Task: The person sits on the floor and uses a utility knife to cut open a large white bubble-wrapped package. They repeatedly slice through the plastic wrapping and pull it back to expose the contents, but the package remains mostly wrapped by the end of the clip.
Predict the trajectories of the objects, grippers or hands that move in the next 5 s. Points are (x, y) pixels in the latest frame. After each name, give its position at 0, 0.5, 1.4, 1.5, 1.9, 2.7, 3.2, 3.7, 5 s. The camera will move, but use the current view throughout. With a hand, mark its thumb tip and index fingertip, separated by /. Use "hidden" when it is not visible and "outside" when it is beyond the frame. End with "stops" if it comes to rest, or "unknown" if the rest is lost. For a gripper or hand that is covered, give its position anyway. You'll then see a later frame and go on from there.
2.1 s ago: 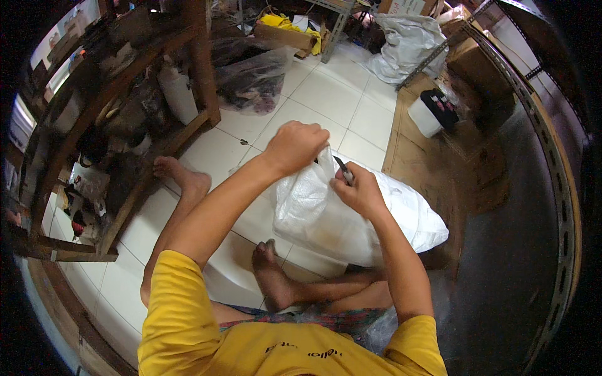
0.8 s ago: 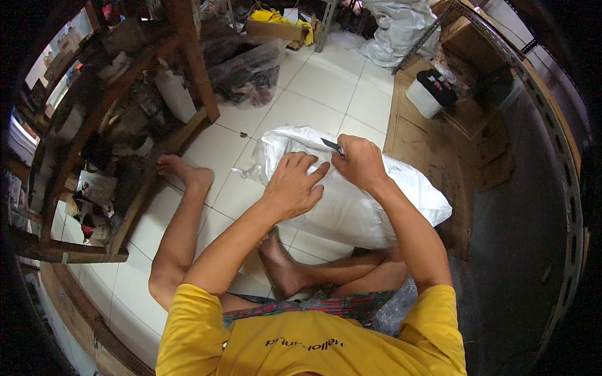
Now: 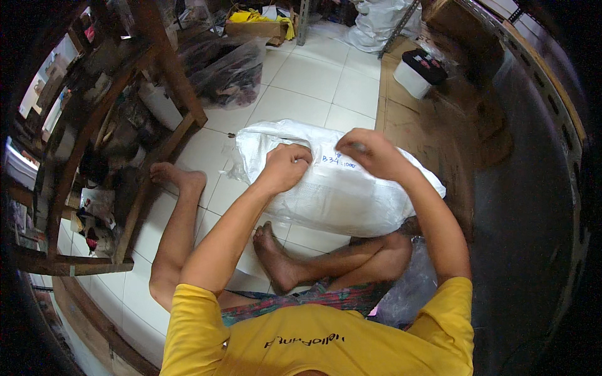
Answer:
large white wrapped package: (335, 180) (334, 181) (321, 182) (322, 182) (323, 178) (318, 176) (319, 173) (313, 176) (317, 179)
utility knife: (358, 148) (340, 166) (315, 173) (316, 176) (319, 179) (326, 179) (326, 178) (327, 180) (319, 172)
left hand: (304, 163)/(309, 161) (298, 171)/(302, 166) (297, 169)/(299, 159) (298, 167)/(303, 154) (297, 169)/(302, 158) (299, 169)/(298, 160) (298, 169)/(296, 162) (306, 174)/(304, 153) (309, 176)/(314, 165)
right hand: (342, 150)/(339, 148) (331, 169)/(326, 162) (316, 173)/(302, 163) (317, 172)/(298, 161) (319, 171)/(306, 165) (327, 189)/(321, 176) (329, 188)/(321, 173) (327, 189)/(313, 179) (323, 178)/(308, 175)

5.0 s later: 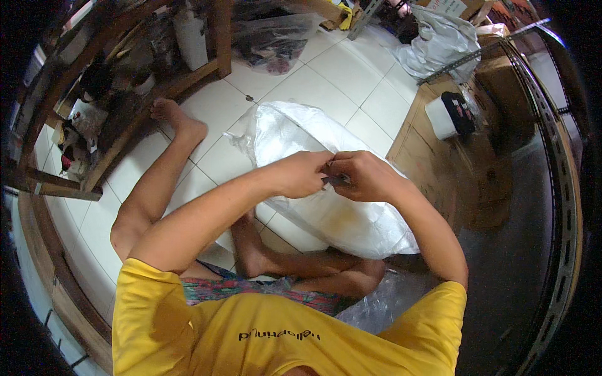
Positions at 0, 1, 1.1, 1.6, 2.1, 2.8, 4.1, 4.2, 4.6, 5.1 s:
large white wrapped package: (331, 183) (345, 191) stops
utility knife: (337, 178) (339, 205) (335, 200) (330, 195) (354, 221) (396, 233) (401, 213) (404, 216) stops
left hand: (324, 177)/(332, 167) (349, 158)/(333, 164) (351, 158)/(334, 164) (350, 157)/(335, 162) (357, 158)/(344, 158) (347, 198)/(357, 185) (342, 182)/(352, 180) (341, 182)/(355, 182) (345, 185)/(354, 179) (348, 181)/(361, 176)
right hand: (339, 185)/(324, 175) (339, 216)/(337, 206) (340, 213)/(337, 202) (333, 209)/(334, 198) (354, 226)/(358, 218) (385, 229)/(390, 224) (390, 206)/(396, 201) (394, 207)/(396, 203) stops

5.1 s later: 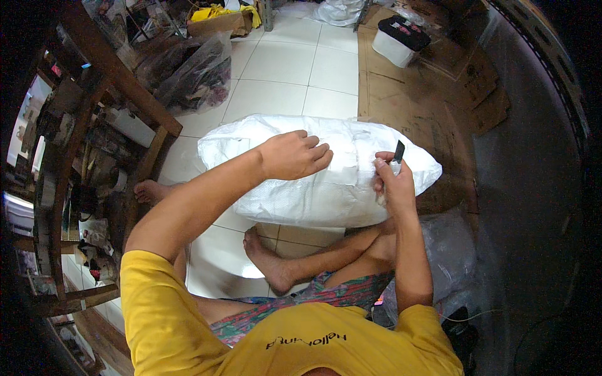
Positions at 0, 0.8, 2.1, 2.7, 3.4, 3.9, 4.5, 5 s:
large white wrapped package: (318, 171) (319, 170) (304, 169) (305, 171) (303, 171) (305, 169) (309, 168) (315, 170)
utility knife: (395, 164) (393, 167) (332, 174) (335, 173) (341, 176) (340, 173) (365, 180) (347, 174)
left hand: (313, 165)/(323, 152) (313, 168)/(323, 158) (299, 147)/(299, 133) (300, 179)/(310, 166) (305, 175)/(305, 166) (304, 176)/(312, 165) (323, 159)/(319, 168) (320, 158)/(327, 161)
right hand: (378, 160)/(378, 157) (374, 163)/(374, 163) (332, 164)/(326, 163) (341, 172)/(327, 168) (344, 179)/(332, 169) (347, 173)/(330, 165) (361, 191)/(357, 172) (356, 184)/(349, 173)

